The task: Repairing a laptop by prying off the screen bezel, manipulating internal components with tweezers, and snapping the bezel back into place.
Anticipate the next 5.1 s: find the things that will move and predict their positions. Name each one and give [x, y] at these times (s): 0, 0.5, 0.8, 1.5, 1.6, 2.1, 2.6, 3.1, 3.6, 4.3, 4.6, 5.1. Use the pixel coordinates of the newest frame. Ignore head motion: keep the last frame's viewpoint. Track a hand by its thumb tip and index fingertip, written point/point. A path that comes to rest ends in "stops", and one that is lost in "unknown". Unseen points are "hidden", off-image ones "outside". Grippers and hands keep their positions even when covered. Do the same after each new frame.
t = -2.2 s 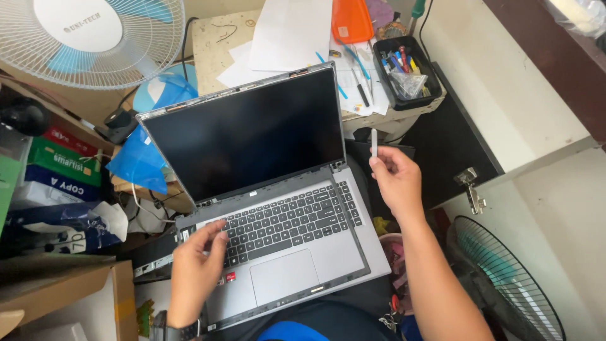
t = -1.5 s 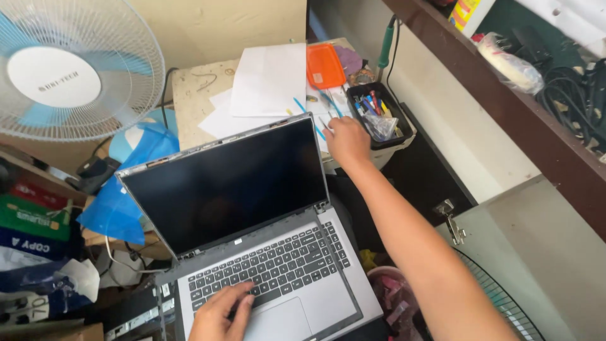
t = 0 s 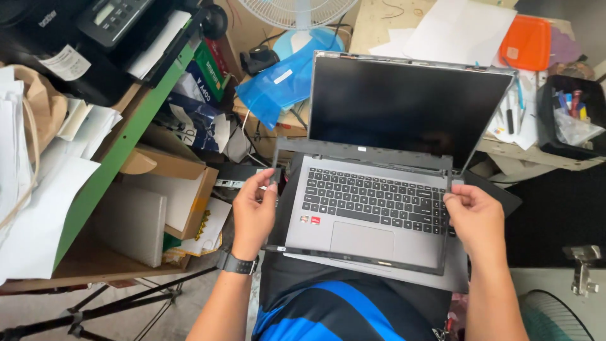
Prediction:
black screen bezel: [360, 207] [363, 201] [363, 193] [368, 192] [372, 196] [390, 180] [404, 141] [415, 95] [403, 107] [399, 109] [424, 82] outside
left hand: [272, 187]/[273, 171] [269, 179]/[269, 162] [271, 173]/[270, 156] [274, 167]/[276, 151] [277, 169]/[281, 156] [289, 163]/[293, 155] [302, 144]/[307, 143] [308, 98]/[313, 95] [310, 108]/[314, 105] [308, 123]/[309, 119] [318, 95]/[319, 91] [336, 20]/[341, 20]
right hand: [449, 197]/[448, 191] [456, 191]/[458, 185] [459, 184]/[462, 176] [466, 183]/[470, 169] [472, 185]/[474, 168] [489, 180]/[484, 173] [491, 172]/[486, 170] [491, 146]/[492, 136] [472, 159]/[475, 151] [474, 159]/[478, 154] [514, 141]/[514, 136] [593, 17]/[585, 15]

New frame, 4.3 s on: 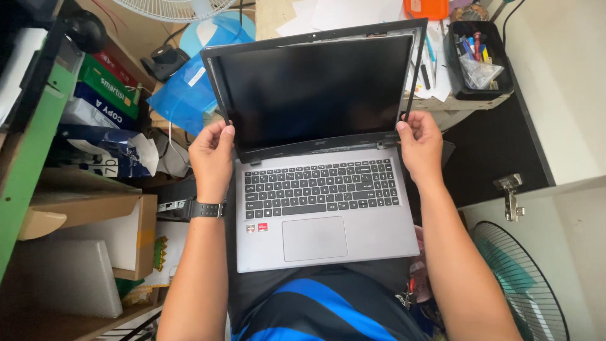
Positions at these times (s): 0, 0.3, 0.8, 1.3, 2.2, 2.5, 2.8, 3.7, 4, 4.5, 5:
silver laptop: [318, 157] [318, 157] [318, 157] [314, 157] [314, 163] [320, 165] [322, 167] stops
black screen bezel: [317, 91] [329, 61] outside [364, 2] stops
left hand: [229, 127]/[230, 122] [224, 97]/[226, 92] [212, 10]/[220, 8] [223, 131]/[231, 139] [225, 154]/[235, 154] [232, 151]/[241, 152] [234, 155]/[240, 156] [222, 146]/[241, 157] [220, 152]/[238, 165] [223, 157]/[238, 173] [222, 159]/[238, 174]
right hand: [404, 122]/[406, 116] [432, 98]/[431, 93] outside [424, 23]/[424, 26] [402, 127]/[393, 128] [408, 134]/[400, 134] [409, 138]/[401, 137] [425, 131]/[401, 135] [429, 132]/[406, 137] [426, 131]/[406, 143] [412, 126]/[393, 136]

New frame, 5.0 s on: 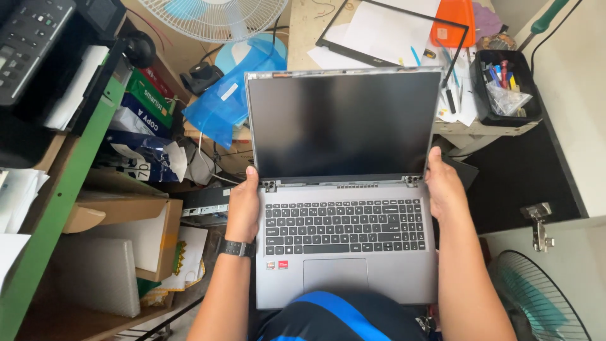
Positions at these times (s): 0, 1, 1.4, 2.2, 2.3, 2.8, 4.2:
silver laptop: [344, 188] [328, 185] [333, 187] [332, 186] [333, 187] [338, 183] [337, 188]
black screen bezel: [392, 36] [392, 36] [393, 37] [388, 33] [389, 32] outside [327, 121]
left hand: [250, 171]/[263, 186] [267, 178]/[252, 168] [334, 181]/[331, 167] [392, 177]/[389, 180] [393, 179]/[388, 181] [388, 174]/[382, 181] [252, 162]/[256, 154]
right hand: [437, 149]/[417, 158] [429, 102]/[427, 100] [416, 79]/[415, 72] [405, 76]/[404, 69] [408, 72]/[407, 68] [436, 36]/[435, 29] [407, 164]/[420, 127]

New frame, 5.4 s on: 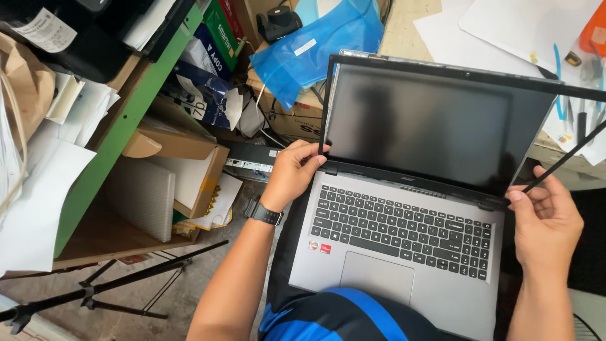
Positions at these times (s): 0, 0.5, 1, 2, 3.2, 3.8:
black screen bezel: [440, 133] [441, 141] [423, 143] [419, 127] [435, 126] [434, 126]
left hand: [323, 158]/[329, 147] [327, 163]/[324, 162] [326, 169]/[323, 154] [330, 168]/[327, 165] [346, 168]/[342, 164] [336, 170]/[337, 164]
right hand: [516, 191]/[536, 168] [511, 198]/[518, 184] [495, 201]/[511, 190] [481, 201]/[496, 188] [482, 207]/[492, 199] [486, 213]/[489, 203]

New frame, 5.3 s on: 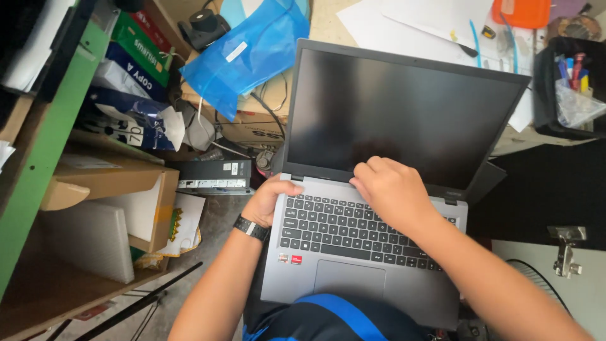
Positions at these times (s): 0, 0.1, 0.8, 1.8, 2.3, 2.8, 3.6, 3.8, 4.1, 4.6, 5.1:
black screen bezel: [396, 123] [394, 121] [385, 117] [387, 122] [385, 126] [383, 126] [384, 127] [388, 125] [388, 125] [385, 127] [386, 129]
left hand: [301, 192]/[304, 180] [300, 193]/[304, 179] [298, 187]/[301, 175] [287, 168]/[293, 161] [286, 160]/[290, 151] [286, 153]/[289, 146] [285, 144]/[289, 143] [288, 143]/[291, 144] [288, 144]/[292, 147] [287, 136]/[293, 134] [291, 114]/[296, 116]
right hand: [358, 178]/[363, 180] [356, 177]/[361, 180] [306, 164]/[313, 167] [324, 177]/[333, 181] [330, 180]/[334, 183] [326, 176]/[331, 178] [295, 158]/[299, 156] [280, 136]/[281, 131] [284, 136]/[289, 137] [281, 124]/[290, 119] [282, 106]/[291, 100]

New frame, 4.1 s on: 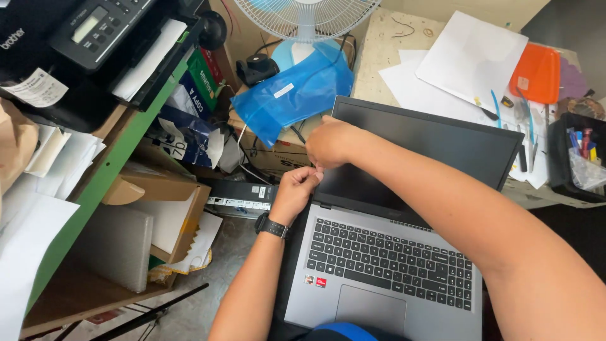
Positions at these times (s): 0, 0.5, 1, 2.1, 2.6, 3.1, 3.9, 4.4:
left hand: [320, 174]/[324, 177] [322, 166]/[327, 166] [328, 149]/[331, 150] [333, 117]/[337, 121] [335, 112]/[338, 115] [335, 104]/[338, 109] [342, 92]/[345, 97] [342, 90]/[345, 96]
right hand: [318, 166]/[322, 168] [320, 155]/[328, 152] [323, 140]/[331, 136] [331, 107]/[332, 104] [338, 96]/[335, 99] [346, 91]/[343, 96] [354, 98]/[351, 96] [374, 101]/[370, 102]

